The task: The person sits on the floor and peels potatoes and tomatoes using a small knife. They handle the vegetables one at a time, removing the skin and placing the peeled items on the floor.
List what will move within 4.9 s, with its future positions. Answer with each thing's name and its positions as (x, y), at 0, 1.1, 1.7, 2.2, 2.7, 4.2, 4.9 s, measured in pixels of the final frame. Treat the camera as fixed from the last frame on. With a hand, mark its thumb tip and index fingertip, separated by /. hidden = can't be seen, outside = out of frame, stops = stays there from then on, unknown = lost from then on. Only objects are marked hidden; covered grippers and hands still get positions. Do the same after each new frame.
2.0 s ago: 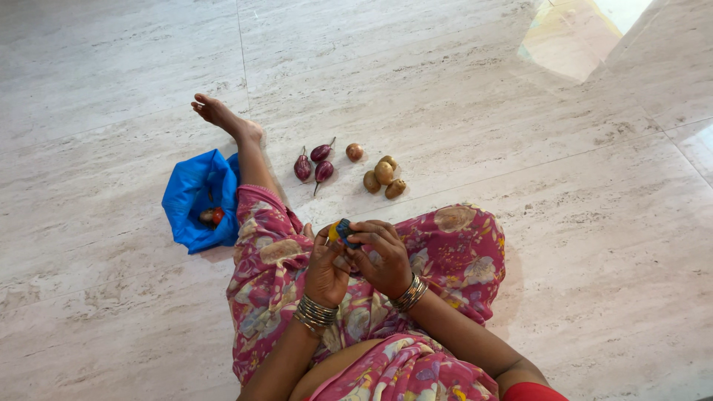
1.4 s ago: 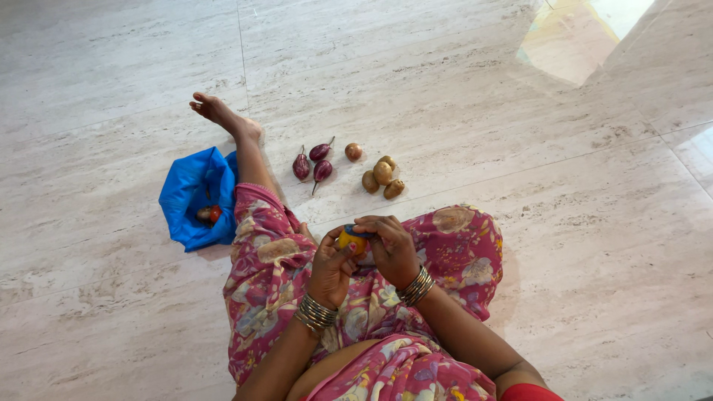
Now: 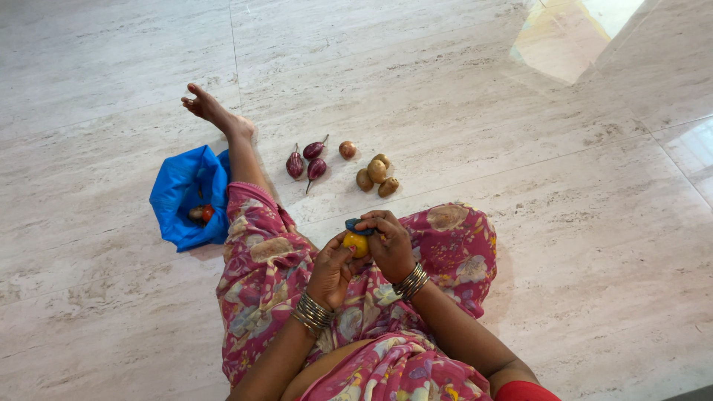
yellow-orange tomato: (355, 244) (343, 240) (355, 242) (336, 230) (352, 236) (359, 240) (339, 230)
small dark blue tool: (358, 226) (347, 232) (357, 225) (344, 232) (357, 224) (360, 225) (349, 231)
left hand: (350, 246)/(354, 231) (344, 240)/(341, 224) (352, 244)/(355, 227) (332, 233)/(332, 219) (350, 237)/(349, 222) (360, 242)/(352, 226) (339, 235)/(335, 220)
right hand: (373, 233)/(361, 227) (366, 241)/(353, 235) (373, 230)/(358, 224) (364, 245)/(349, 239) (373, 231)/(362, 227) (376, 231)/(363, 223) (366, 242)/(355, 237)

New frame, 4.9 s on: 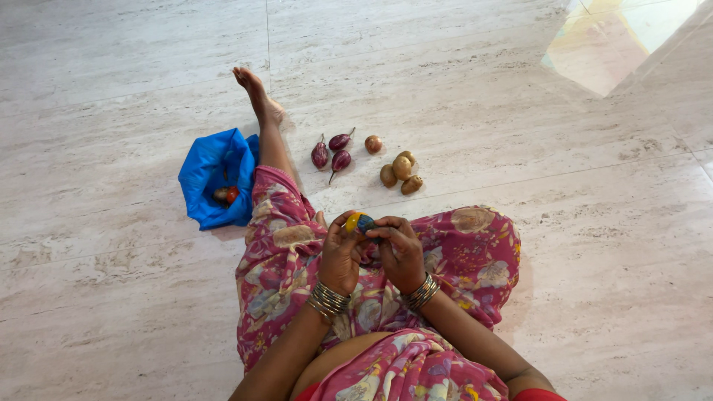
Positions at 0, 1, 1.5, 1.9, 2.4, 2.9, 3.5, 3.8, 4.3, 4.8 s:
yellow-orange tomato: (355, 224) (371, 235) (352, 224) (366, 234) (354, 224) (373, 234) (358, 227) (372, 233) (360, 224) (366, 226)
small dark blue tool: (367, 225) (378, 225) (360, 228) (373, 224) (361, 231) (380, 221) (372, 226) (382, 222) (374, 225) (381, 222)
left hand: (355, 229)/(352, 214) (371, 234)/(366, 220) (348, 225)/(348, 214) (363, 230)/(361, 220) (345, 225)/(347, 210) (371, 234)/(371, 220) (359, 230)/(351, 219) (371, 235)/(366, 225) (364, 229)/(360, 216) (366, 229)/(365, 214)
right hand: (382, 237)/(372, 232) (390, 234)/(381, 226) (378, 245)/(366, 238) (388, 236)/(378, 227) (380, 245)/(368, 239) (390, 228)/(383, 222) (383, 236)/(376, 230) (389, 230)/(386, 223) (383, 235)/(379, 229) (386, 229)/(383, 222)

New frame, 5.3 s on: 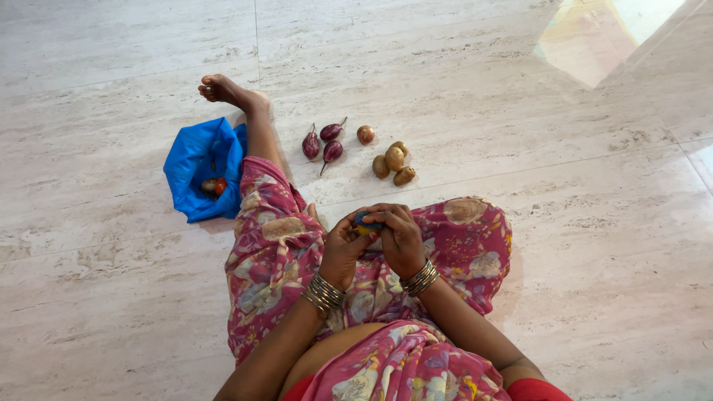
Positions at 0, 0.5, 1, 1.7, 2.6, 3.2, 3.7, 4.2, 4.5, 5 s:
left hand: (372, 235)/(366, 211) (355, 223)/(351, 205) (370, 235)/(360, 211) (361, 227)/(355, 206) (362, 227)/(353, 206) (361, 227)/(349, 206) (368, 232)/(357, 214) (359, 225)/(352, 204) (356, 223)/(349, 209) (372, 236)/(361, 204)

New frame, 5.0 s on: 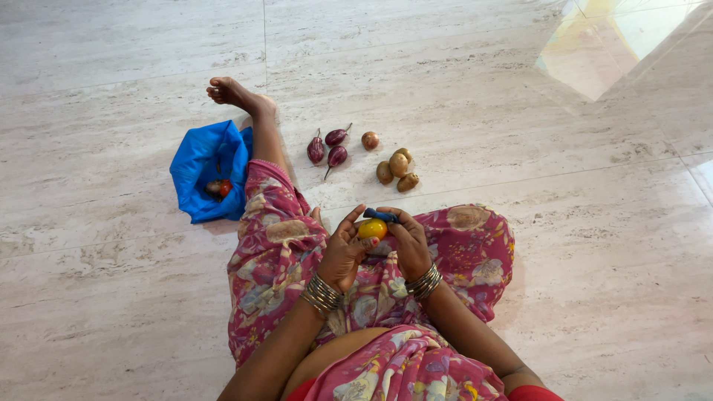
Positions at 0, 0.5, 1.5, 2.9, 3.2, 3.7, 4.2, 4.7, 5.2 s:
yellow-orange tomato: (372, 231) (359, 220) (360, 226) (370, 229) (358, 222) (372, 230) (357, 218) (373, 230) (355, 220)
small dark blue tool: (379, 215) (369, 223) (371, 224) (379, 215) (376, 220) (381, 217) (372, 227) (380, 217) (370, 229)
left hand: (374, 241)/(363, 209) (363, 230)/(356, 210) (367, 235)/(359, 211) (372, 239)/(363, 216) (362, 230)/(349, 211) (372, 240)/(366, 219) (359, 228)/(351, 213) (375, 241)/(368, 217) (359, 227)/(350, 212)
right hand: (391, 222)/(379, 212) (380, 234)/(373, 219) (381, 231)/(375, 221) (390, 224)/(382, 215) (381, 231)/(378, 220) (391, 225)/(386, 216) (378, 238)/(377, 228) (389, 224)/(382, 214) (383, 240)/(373, 229)

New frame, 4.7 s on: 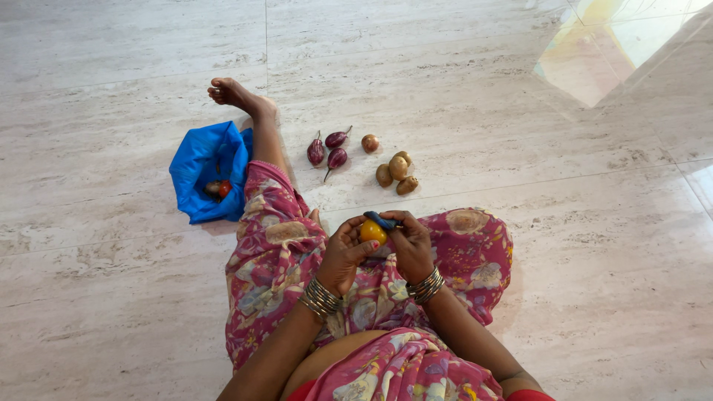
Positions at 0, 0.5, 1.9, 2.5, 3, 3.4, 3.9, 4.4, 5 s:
yellow-orange tomato: (372, 232) (354, 222) (371, 233) (356, 221) (369, 230) (356, 220) (365, 229) (367, 231) (357, 228)
small dark blue tool: (380, 219) (370, 231) (383, 222) (374, 230) (381, 219) (371, 232) (382, 224) (377, 225) (376, 228)
left hand: (374, 244)/(367, 219) (359, 230)/(349, 213) (375, 245)/(366, 220) (362, 234)/(347, 213) (372, 241)/(360, 218) (359, 231)/(347, 215) (369, 238)/(358, 212) (371, 240)/(363, 221) (363, 233)/(351, 219)
right hand: (388, 226)/(382, 217) (383, 242)/(373, 231) (392, 227)/(386, 219) (379, 239)/(376, 230) (385, 230)/(382, 221) (376, 242)/(374, 231) (386, 234)/(383, 229) (383, 236)/(380, 220) (381, 239)/(379, 225)

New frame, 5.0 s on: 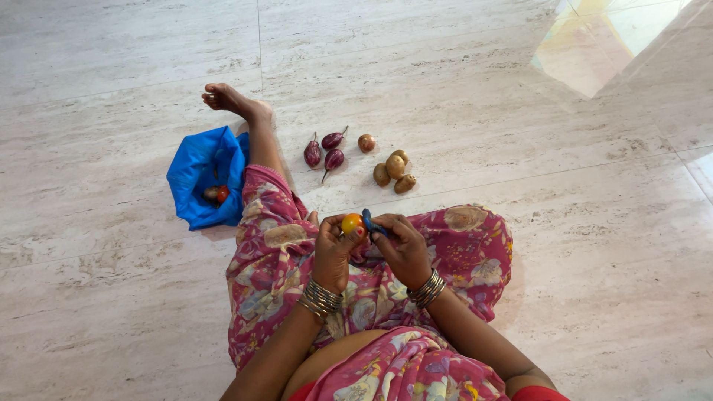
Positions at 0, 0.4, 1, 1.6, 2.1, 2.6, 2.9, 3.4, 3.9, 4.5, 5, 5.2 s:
yellow-orange tomato: (352, 225) (369, 234) (351, 225) (363, 233) (357, 229) (358, 230) (356, 224) (367, 232) (356, 225) (353, 231) stops
small dark blue tool: (371, 224) (372, 225) (365, 233) (376, 224) (369, 230) (374, 225) (369, 230) (379, 222) (367, 227) (366, 223) (355, 225) (362, 215)
left hand: (358, 229)/(347, 216) (374, 242)/(363, 224) (356, 231)/(348, 212) (365, 241)/(359, 217) (364, 240)/(354, 216) (360, 238)/(348, 216) (360, 236)/(349, 217) (362, 242)/(360, 217) (361, 238)/(352, 213) (351, 241)/(349, 218) (360, 243)/(353, 221) (360, 241)/(354, 220)
right hand: (377, 235)/(374, 221) (385, 230)/(375, 220) (378, 244)/(370, 236) (383, 233)/(379, 224) (383, 238)/(373, 229) (380, 236)/(377, 224) (380, 243)/(371, 233) (385, 231)/(379, 219) (381, 239)/(370, 227) (373, 236)/(367, 220) (374, 230)/(355, 219) (373, 221)/(360, 210)

